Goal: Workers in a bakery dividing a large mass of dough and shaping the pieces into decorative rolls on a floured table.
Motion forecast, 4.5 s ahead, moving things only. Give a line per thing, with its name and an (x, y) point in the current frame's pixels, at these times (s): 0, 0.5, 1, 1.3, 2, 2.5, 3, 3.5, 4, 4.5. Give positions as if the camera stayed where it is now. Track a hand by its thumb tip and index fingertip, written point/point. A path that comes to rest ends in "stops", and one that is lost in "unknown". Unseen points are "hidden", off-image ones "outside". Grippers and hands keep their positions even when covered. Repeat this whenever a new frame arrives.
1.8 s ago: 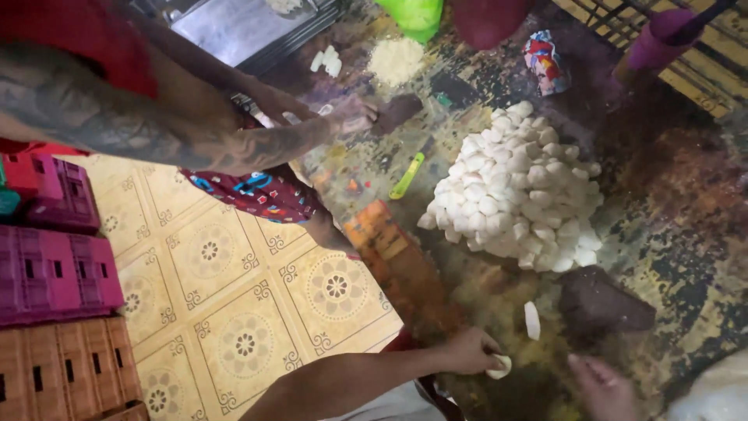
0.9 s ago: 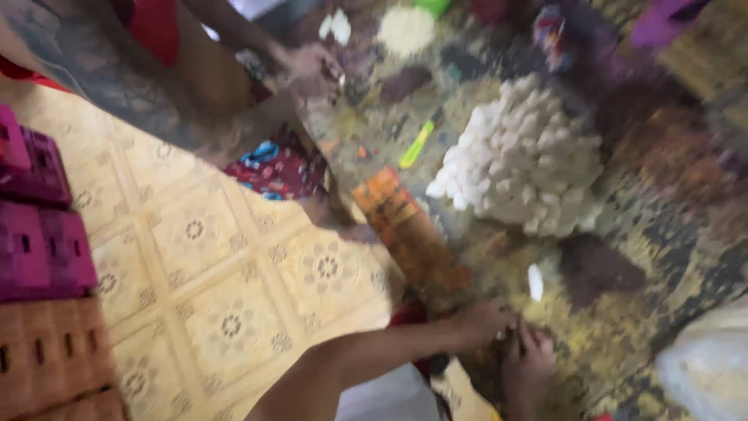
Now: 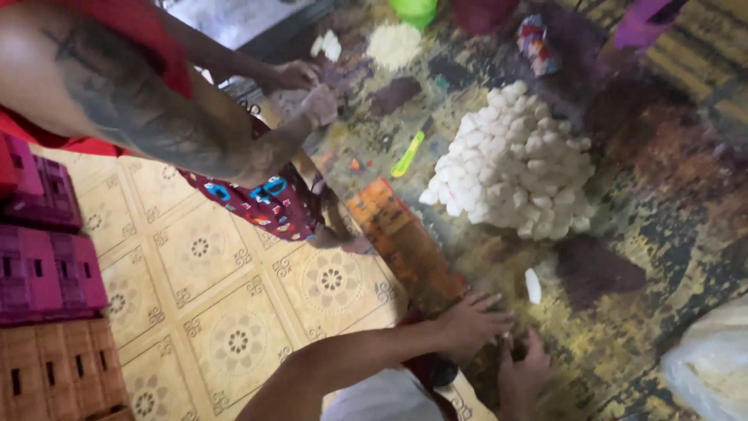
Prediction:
small white dough piece: (508, 336) (505, 328) (501, 339) (497, 336) (539, 313) (543, 298) stops
small white dough piece: hidden hidden hidden hidden hidden hidden (489, 306) (506, 322) (495, 329) (493, 334)
left hand: (495, 338)/(511, 326) (496, 334)/(505, 326) (498, 341)/(508, 330) (499, 343)/(508, 329) (485, 324)/(497, 307) (521, 223)/(526, 202) (494, 310)/(496, 301) (514, 334)/(513, 320) (491, 336)/(489, 338) (489, 331)/(499, 324)
right hand: (504, 339)/(520, 328) (508, 345)/(513, 337) (505, 357)/(511, 338) (504, 352)/(510, 339) (549, 321)/(553, 321) (608, 301)/(618, 296) (606, 291)/(610, 294) (501, 351)/(513, 327) (506, 331)/(514, 328) (499, 345)/(505, 328)

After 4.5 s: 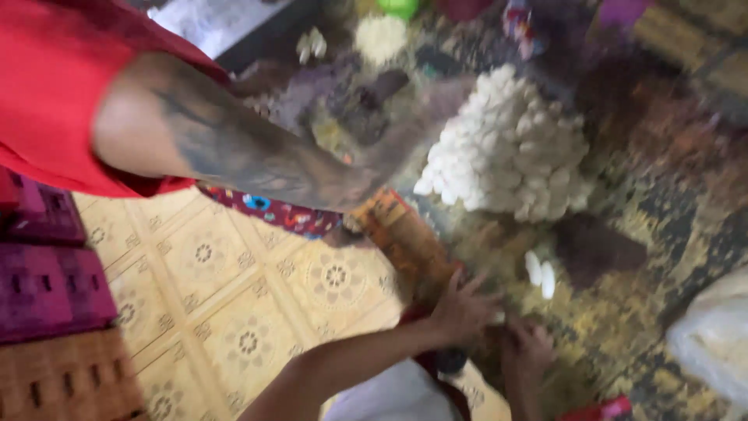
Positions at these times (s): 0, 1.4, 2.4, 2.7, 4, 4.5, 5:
small white dough piece: (498, 317) (528, 267) (523, 273) stops
small white dough piece: hidden hidden hidden (489, 305) (502, 325) stops
left hand: (494, 314)/(503, 307) (492, 302)/(503, 283) (489, 253)/(499, 244) (496, 307)/(496, 304) (487, 331)/(501, 322) (490, 326)/(497, 315) (493, 332)/(503, 314)
right hand: (505, 327)/(509, 310) (530, 277)/(536, 276) (612, 262)/(618, 267) (560, 335)/(559, 343) (496, 332)/(506, 330) (500, 340)/(505, 329) (501, 333)/(505, 321)

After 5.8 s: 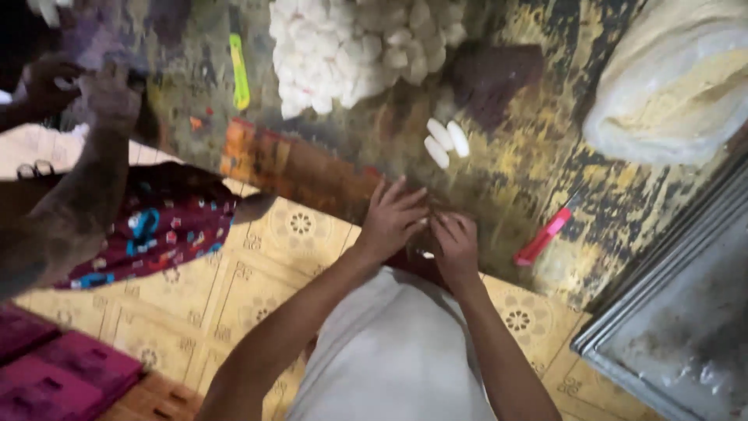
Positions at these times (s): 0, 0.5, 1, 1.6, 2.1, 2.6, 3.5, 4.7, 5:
small white dough piece: (428, 220) (452, 169) stops
small white dough piece: hidden hidden (410, 145) (428, 208) (433, 212) (430, 220) (436, 218) (428, 196) (430, 185)
left hand: (427, 230)/(427, 211) (422, 155)/(426, 142) (423, 132)/(420, 122) (428, 210)/(428, 199) (436, 219)/(435, 212) (424, 228)/(425, 214) (424, 230)/(427, 210) (405, 240)/(408, 215) (362, 143)/(357, 127)
right hand: (431, 236)/(431, 227) (451, 173)/(461, 168) (502, 118)/(514, 99) (481, 187)/(480, 186) (420, 225)/(428, 224) (428, 230)/(436, 222) (436, 228)/(441, 215) (433, 205)/(436, 205) (448, 206)/(453, 201)

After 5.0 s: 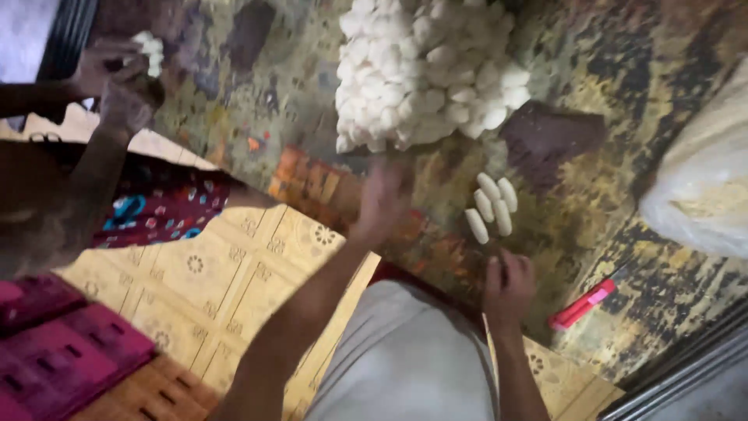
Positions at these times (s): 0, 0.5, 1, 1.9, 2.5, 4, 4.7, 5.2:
red utility knife: (583, 304) (583, 304) (583, 304) (583, 304) (583, 304) (583, 304) (583, 304) (544, 301)
small white dough piece: hidden hidden (434, 256) (459, 268) (455, 276) (446, 285) (487, 251) hidden
left hand: (413, 185)/(411, 169) (429, 164)/(428, 164) (445, 266)/(442, 253) (454, 267)/(456, 252) (445, 291)/(452, 272) (451, 295)/(458, 271) (475, 275)/(485, 238) (497, 233)/(505, 201)
right hand: (494, 258)/(499, 253) (588, 173)/(602, 160) (551, 196)/(555, 186) (467, 283)/(466, 269) (460, 287)/(462, 271) (452, 296)/(452, 288) (493, 284)/(505, 275) unknown

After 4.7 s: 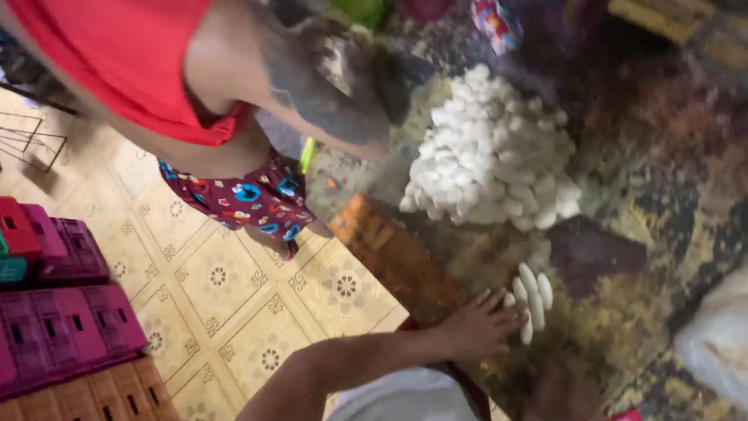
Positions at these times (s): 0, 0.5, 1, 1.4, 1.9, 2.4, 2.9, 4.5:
red utility knife: (626, 415) (577, 402) (534, 391) (523, 375) (520, 360) (515, 419) (523, 342) (496, 353)
left hand: (509, 350)/(527, 317) (541, 314)/(554, 288) (541, 318)/(558, 290) (532, 315)/(549, 295) (530, 320)/(527, 315) (525, 306)/(547, 291) (536, 300)/(554, 284) (513, 298)/(524, 285)

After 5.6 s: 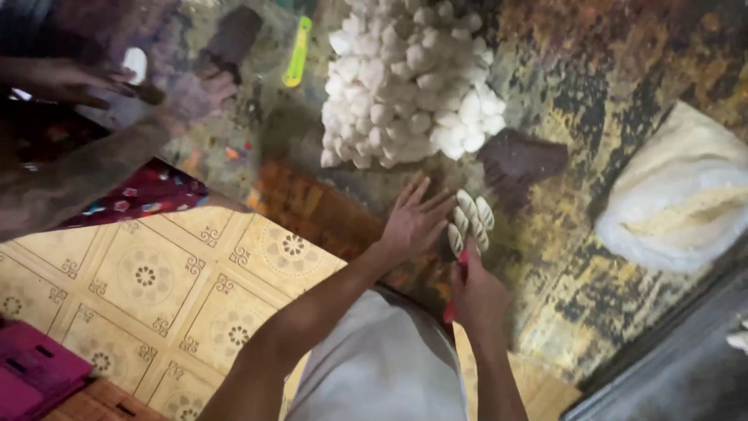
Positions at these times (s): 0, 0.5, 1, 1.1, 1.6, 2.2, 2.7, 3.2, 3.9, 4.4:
red utility knife: (460, 271) (450, 271) (517, 298) (543, 303) (563, 306) (588, 310) stops
decorative cluster of dough rolls: (470, 222) (470, 222) (470, 222) (470, 222) (468, 221) (556, 260) (683, 273) (629, 246) (650, 211) outside
plastic bag of crumbs: (678, 193) (678, 193) (678, 193) (678, 193) (678, 193) (678, 193) (678, 193) (667, 195) (706, 189) outside
left hand: (445, 219)/(455, 197) (452, 225)/(464, 205) (449, 255)/(448, 230) (447, 257)/(462, 206) (454, 215)/(485, 196) (550, 254)/(561, 257) (703, 245)/(712, 269) (633, 222)/(644, 228) (659, 180)/(676, 194) outside
right hand: (454, 264)/(467, 234) (447, 256)/(459, 229) (517, 290)/(520, 282) (543, 293)/(546, 293) (445, 251)/(496, 220) (528, 287)/(551, 269) (611, 343)/(626, 337) (675, 248)/(691, 255) (635, 202)/(664, 192) (675, 308)/(687, 300)

